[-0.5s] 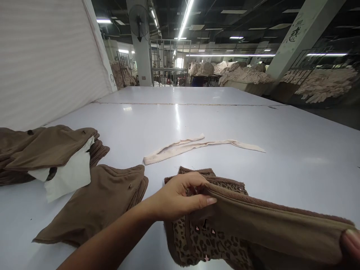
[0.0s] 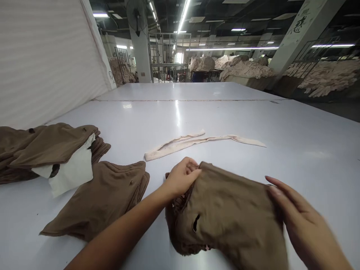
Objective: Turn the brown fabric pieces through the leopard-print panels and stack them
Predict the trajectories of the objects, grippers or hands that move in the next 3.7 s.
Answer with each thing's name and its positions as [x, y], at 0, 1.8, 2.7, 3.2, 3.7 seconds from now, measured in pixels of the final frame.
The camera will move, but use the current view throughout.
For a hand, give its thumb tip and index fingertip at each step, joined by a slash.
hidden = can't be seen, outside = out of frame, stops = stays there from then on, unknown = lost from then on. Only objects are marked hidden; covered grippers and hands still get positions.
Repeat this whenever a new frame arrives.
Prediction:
plain brown fabric piece with slit: [236, 214] [106, 194] [108, 195] [122, 189] [117, 199]
left hand: [200, 171]/[198, 168] [80, 157]/[83, 153] [113, 207]/[121, 182] [104, 218]/[113, 201] [89, 227]/[99, 204]
right hand: [274, 189]/[271, 183] [128, 170]/[129, 168] [111, 232]/[106, 204] [146, 201]/[133, 193] [124, 238]/[119, 220]

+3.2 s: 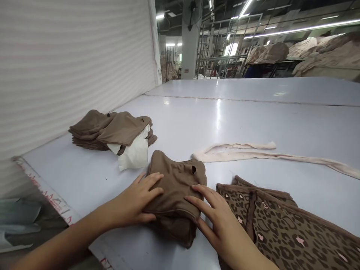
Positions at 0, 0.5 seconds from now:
plain brown fabric piece with slit: [173, 187] [168, 196]
left hand: [156, 210]/[164, 196] [144, 213]/[153, 194]
right hand: [199, 212]/[185, 197] [176, 243]/[170, 219]

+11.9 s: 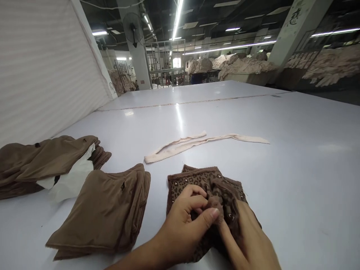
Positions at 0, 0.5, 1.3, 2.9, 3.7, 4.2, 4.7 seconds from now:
leopard-print piece with brown fleece lining: [224, 210] [227, 234] [244, 238] outside [258, 263] [226, 236] [240, 245]
left hand: [216, 210]/[214, 223] [224, 218]/[222, 238] [228, 230]/[221, 235] [247, 253]/[228, 267] [239, 237]/[231, 246] [216, 198]/[206, 208] [221, 214]/[213, 221]
right hand: [218, 219]/[215, 200] [234, 218]/[241, 198] [269, 212]/[273, 236] [303, 231]/[298, 229] unknown

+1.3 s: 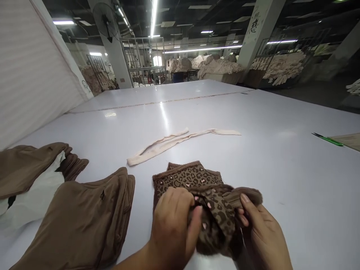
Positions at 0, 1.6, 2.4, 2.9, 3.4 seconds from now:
leopard-print piece with brown fleece lining: [219, 219] [250, 239] [231, 238] [204, 221] [217, 226]
left hand: [206, 216]/[201, 221] [223, 231]/[209, 248] [217, 219]/[211, 229] [195, 188]/[187, 199] [201, 202]/[194, 210]
right hand: [238, 192]/[242, 212] [261, 202]/[258, 201] unknown

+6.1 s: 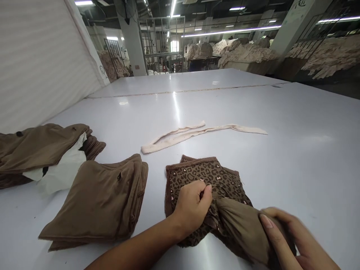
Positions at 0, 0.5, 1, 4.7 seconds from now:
leopard-print piece with brown fleece lining: [233, 225] [228, 226] [239, 244] [240, 248]
left hand: [210, 186]/[201, 200] [231, 209]/[217, 209] [220, 208]/[208, 217] [234, 231]/[231, 232]

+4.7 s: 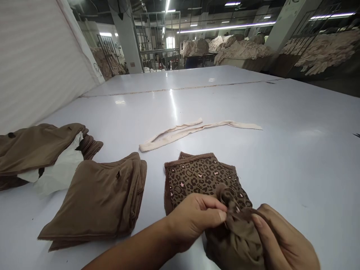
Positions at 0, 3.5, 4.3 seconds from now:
leopard-print piece with brown fleece lining: [236, 236] [207, 214] [197, 215]
left hand: [230, 221]/[227, 222] [211, 176]/[210, 194] [208, 172]/[196, 187]
right hand: [249, 217]/[244, 226] [227, 202]/[225, 188] unknown

